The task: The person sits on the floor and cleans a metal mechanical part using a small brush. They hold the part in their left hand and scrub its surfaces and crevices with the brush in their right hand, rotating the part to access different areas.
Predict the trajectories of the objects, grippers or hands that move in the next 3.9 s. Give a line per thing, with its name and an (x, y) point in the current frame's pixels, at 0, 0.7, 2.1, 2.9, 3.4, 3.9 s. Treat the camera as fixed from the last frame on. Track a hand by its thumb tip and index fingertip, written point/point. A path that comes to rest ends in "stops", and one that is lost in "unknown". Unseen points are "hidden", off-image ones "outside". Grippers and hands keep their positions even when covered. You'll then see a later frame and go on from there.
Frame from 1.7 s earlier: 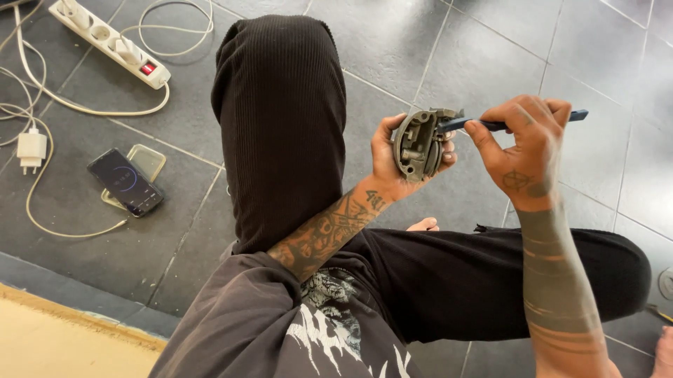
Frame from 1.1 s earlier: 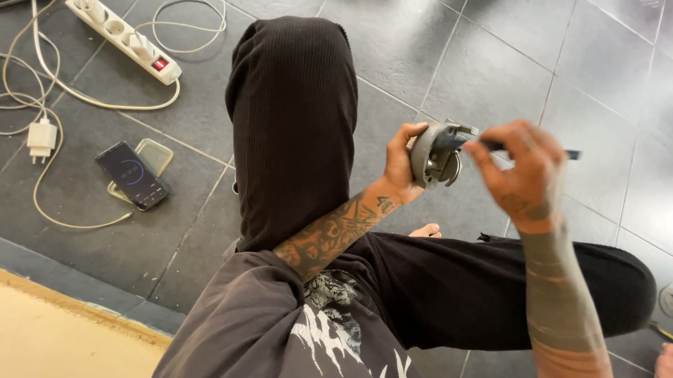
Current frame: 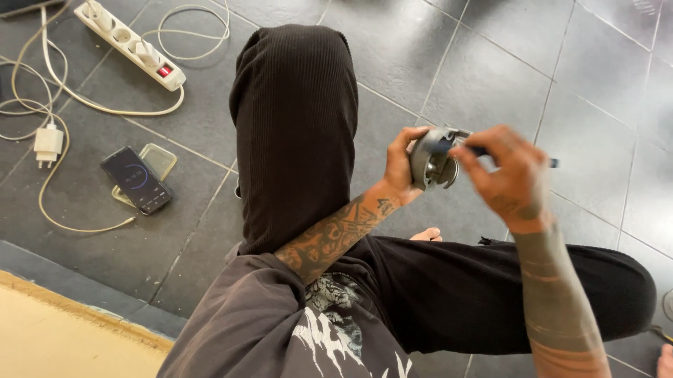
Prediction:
small dark blue brush: (494, 154) (512, 145) (519, 140) (501, 150) (516, 148) (477, 161)
left hand: (426, 129)/(445, 137) (423, 124)/(449, 140) (432, 132)/(450, 152) (427, 130)/(443, 149) (427, 129)/(442, 145) (428, 126)/(432, 135)
right hand: (456, 145)/(468, 147) (466, 140)/(484, 143) (467, 143)/(481, 147) (447, 155)/(459, 155) (457, 155)/(467, 152) (459, 168)/(457, 157)

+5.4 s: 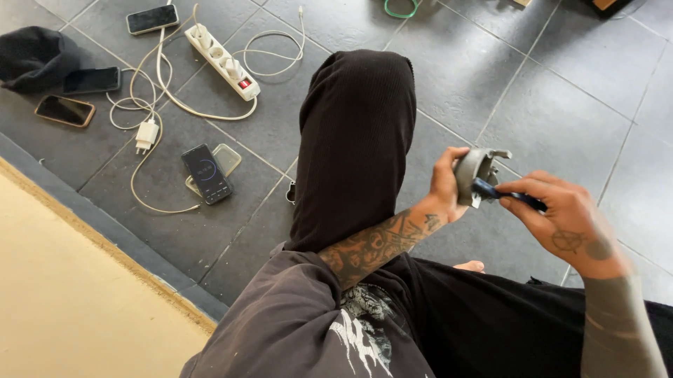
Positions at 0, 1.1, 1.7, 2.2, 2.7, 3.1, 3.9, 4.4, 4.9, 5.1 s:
gray metal carburetor bowl: (477, 176) (511, 193) (515, 205) (491, 195) (476, 189) (468, 186) (467, 186) (466, 192) stops
small dark blue brush: (531, 202) hidden hidden (557, 172) (530, 174) (540, 163) (557, 181) (514, 193) (559, 176) (523, 182)
left hand: (466, 148)/(486, 161) (500, 159)/(525, 183) (494, 168)/(514, 185) (484, 163)/(496, 178) (473, 161)/(488, 171) (467, 155)/(482, 167) (468, 159)/(473, 174) (470, 166)/(477, 182) stops

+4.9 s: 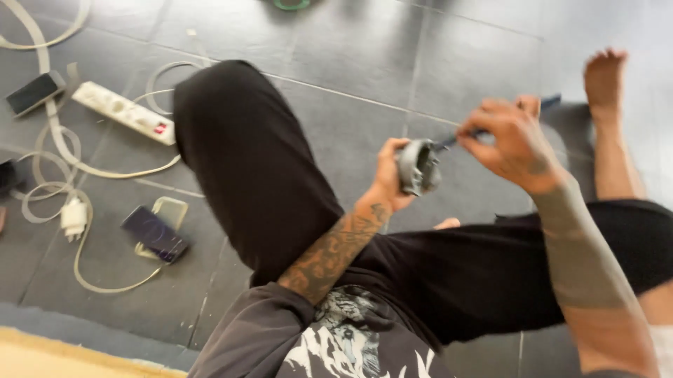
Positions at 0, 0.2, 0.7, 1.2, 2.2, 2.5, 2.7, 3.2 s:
small dark blue brush: (492, 124) (462, 141) (470, 141) (488, 130) (477, 134) (468, 142) (463, 146) (461, 138)
right hand: (451, 146)/(453, 148) (437, 156)/(438, 157) (437, 164)/(436, 162) (451, 150)/(452, 145) (445, 147)/(445, 143) (441, 159)/(442, 155) (434, 165)/(434, 159) (429, 158)/(432, 154)

